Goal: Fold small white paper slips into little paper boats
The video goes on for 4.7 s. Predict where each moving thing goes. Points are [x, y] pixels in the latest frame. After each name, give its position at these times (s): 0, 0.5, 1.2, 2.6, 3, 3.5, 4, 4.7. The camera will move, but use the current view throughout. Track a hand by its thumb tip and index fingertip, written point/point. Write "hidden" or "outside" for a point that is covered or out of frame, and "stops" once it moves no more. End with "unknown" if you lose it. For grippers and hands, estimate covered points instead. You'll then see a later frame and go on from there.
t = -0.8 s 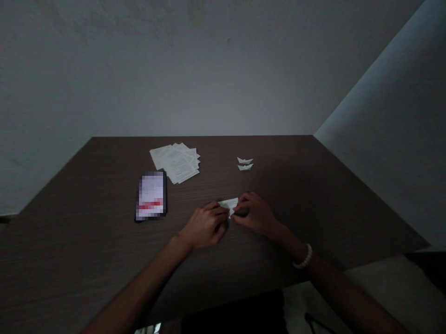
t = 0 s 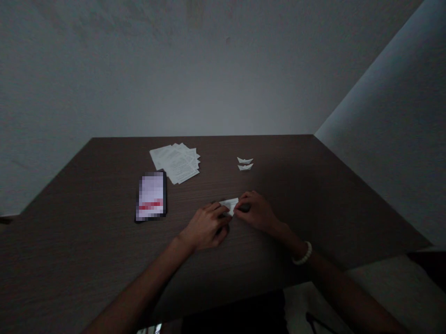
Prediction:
left hand: [227, 228]/[232, 222] [227, 227]/[232, 222] [227, 228]/[233, 221] [227, 228]/[232, 222] [226, 228]/[232, 223] [225, 224]/[229, 222] [224, 221]/[229, 221] [221, 210]/[224, 201]
right hand: [237, 210]/[236, 210] [238, 207]/[238, 207] [235, 211]/[236, 201] [237, 208]/[237, 201] [242, 200]/[241, 200] [237, 210]/[236, 204] [233, 218]/[234, 202] [234, 210]/[236, 210]

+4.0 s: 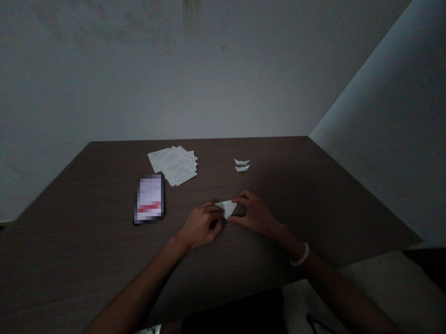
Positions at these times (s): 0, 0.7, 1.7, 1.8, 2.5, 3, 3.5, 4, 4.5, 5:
left hand: [222, 221]/[226, 222] [219, 211]/[222, 202] [219, 212]/[222, 207] [220, 212]/[222, 207] [219, 213]/[224, 206] [219, 213]/[224, 206] [219, 213]/[224, 207] [218, 213]/[224, 207] [219, 213]/[222, 208] [219, 213]/[221, 212]
right hand: [231, 219]/[231, 203] [232, 211]/[233, 211] [231, 213]/[229, 203] [231, 213]/[228, 203] [231, 213]/[235, 201] [231, 213]/[235, 203] [231, 213]/[235, 202] [231, 213]/[233, 205] [230, 212]/[230, 209] [229, 211]/[226, 211]

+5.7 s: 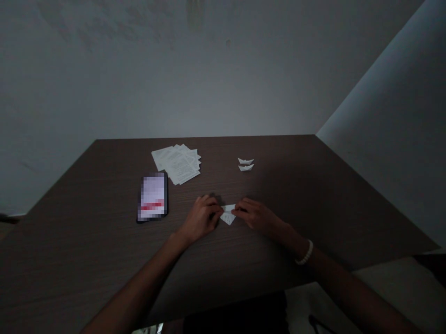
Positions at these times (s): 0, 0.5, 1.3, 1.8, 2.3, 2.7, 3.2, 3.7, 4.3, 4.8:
left hand: [221, 213]/[224, 215] [220, 216]/[229, 214] [221, 216]/[222, 220] [223, 221]/[227, 219] [224, 220]/[230, 212] [226, 222]/[230, 213] [225, 221]/[230, 213] [225, 221]/[230, 213] [225, 221]/[230, 213] [222, 212]/[225, 206]
right hand: [240, 215]/[230, 215] [241, 214]/[232, 214] [238, 218]/[233, 216] [236, 204]/[236, 205] [232, 205]/[236, 204] [232, 203]/[236, 205] [235, 203]/[237, 204] [240, 199]/[240, 200] [244, 197]/[241, 196] [234, 216]/[231, 216]

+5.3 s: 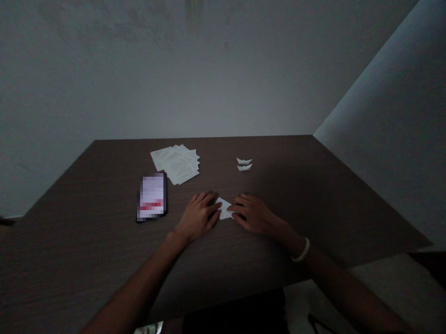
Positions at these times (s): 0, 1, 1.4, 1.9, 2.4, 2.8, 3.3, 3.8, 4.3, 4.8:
left hand: [220, 212]/[223, 206] [219, 211]/[223, 206] [219, 212]/[223, 206] [219, 212]/[222, 206] [221, 212]/[221, 206] [228, 222]/[228, 218] [226, 218]/[231, 209] [226, 221]/[230, 214] [225, 224]/[223, 227] [225, 223]/[222, 228]
right hand: [233, 215]/[228, 212] [242, 217]/[237, 216] [232, 215]/[227, 213] [238, 216]/[234, 215] [236, 209]/[236, 209] [233, 199]/[235, 198] stops

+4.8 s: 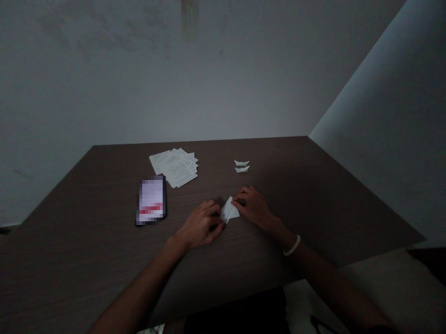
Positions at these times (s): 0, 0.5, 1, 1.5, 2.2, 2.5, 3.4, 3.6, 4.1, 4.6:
folded white paper slip: [229, 211] [230, 209] [228, 209] [227, 211] [225, 208] [221, 204] [221, 203] [221, 203] [222, 200] [223, 205]
left hand: [224, 224]/[221, 229] [225, 219]/[221, 219] [220, 214]/[219, 210] [220, 215]/[218, 213] [222, 213]/[224, 210] [221, 209]/[223, 210] [218, 208]/[219, 210] [217, 207]/[218, 209] [211, 203]/[212, 205] [216, 208]/[217, 208]
right hand: [233, 202]/[234, 201] [236, 201]/[237, 201] [236, 212]/[236, 207] [236, 214]/[234, 206] [231, 211]/[232, 210] [228, 208]/[226, 209] [229, 207]/[228, 207] [231, 206]/[229, 207] [235, 204]/[233, 206] [233, 207]/[231, 209]

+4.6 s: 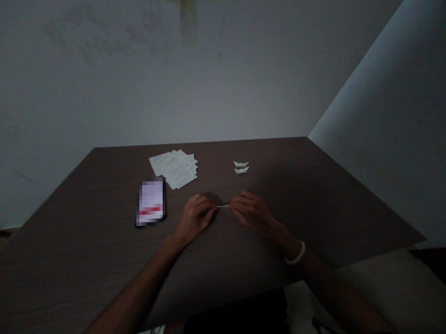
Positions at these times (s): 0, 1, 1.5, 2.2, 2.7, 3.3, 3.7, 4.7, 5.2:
left hand: [216, 209]/[217, 209] [217, 217]/[220, 217] [217, 219]/[215, 222] [220, 213]/[218, 216] [219, 213]/[216, 215] [220, 213]/[216, 215] [220, 214]/[216, 216] [219, 216]/[217, 214] [218, 221]/[216, 223]
right hand: [233, 208]/[230, 211] [232, 215]/[228, 214] [234, 215]/[231, 215] [229, 212]/[232, 215] [228, 212]/[231, 214] [228, 212]/[231, 214] [228, 212]/[231, 214] [230, 216]/[230, 216] [230, 220]/[227, 219]

